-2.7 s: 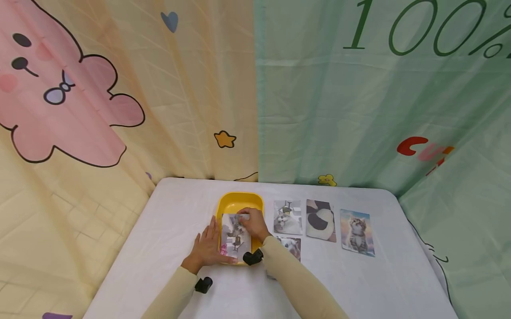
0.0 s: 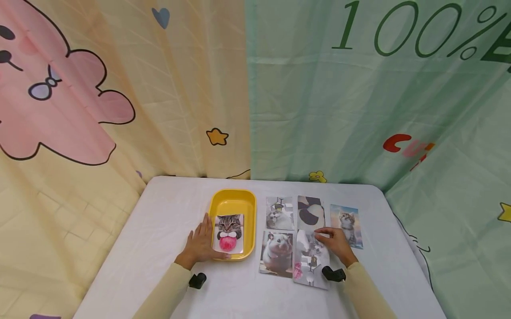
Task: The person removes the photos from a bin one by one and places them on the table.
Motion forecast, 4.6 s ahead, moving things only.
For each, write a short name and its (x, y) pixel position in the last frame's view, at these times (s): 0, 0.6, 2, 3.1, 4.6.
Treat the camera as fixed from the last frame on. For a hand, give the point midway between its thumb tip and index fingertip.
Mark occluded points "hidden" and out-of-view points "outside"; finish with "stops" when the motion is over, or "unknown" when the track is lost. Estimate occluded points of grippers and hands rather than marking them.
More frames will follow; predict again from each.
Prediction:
right hand: (313, 235) (315, 240) (247, 212) (225, 220) (229, 216)

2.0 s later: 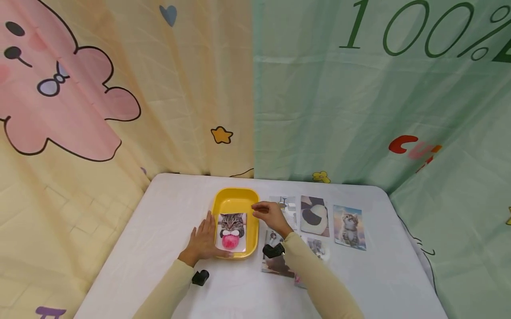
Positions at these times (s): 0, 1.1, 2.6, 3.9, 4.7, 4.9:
photo of tabby cat with pink ball: (232, 232) (231, 232) (230, 227) (252, 219) (306, 239) (324, 253)
right hand: (250, 211) (228, 219) (232, 215) (258, 202) (310, 220) (328, 232)

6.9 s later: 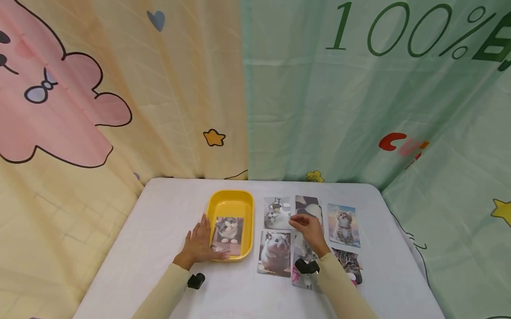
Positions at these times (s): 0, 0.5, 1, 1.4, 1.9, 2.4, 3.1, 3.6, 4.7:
photo of gray and white kitten: (228, 236) (228, 236) (228, 236) (227, 236) (226, 240) (225, 233) (229, 233) (242, 226) (303, 237)
right hand: (289, 221) (248, 208) (225, 215) (224, 218) (221, 226) (224, 221) (229, 218) (248, 211) (304, 219)

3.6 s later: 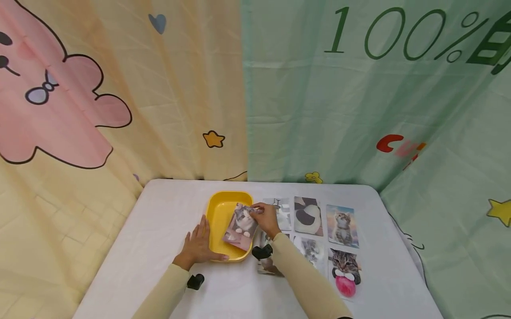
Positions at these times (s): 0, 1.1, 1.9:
photo of gray and white kitten: (242, 227) (302, 238) (374, 267)
right hand: (248, 212) (303, 219) (371, 249)

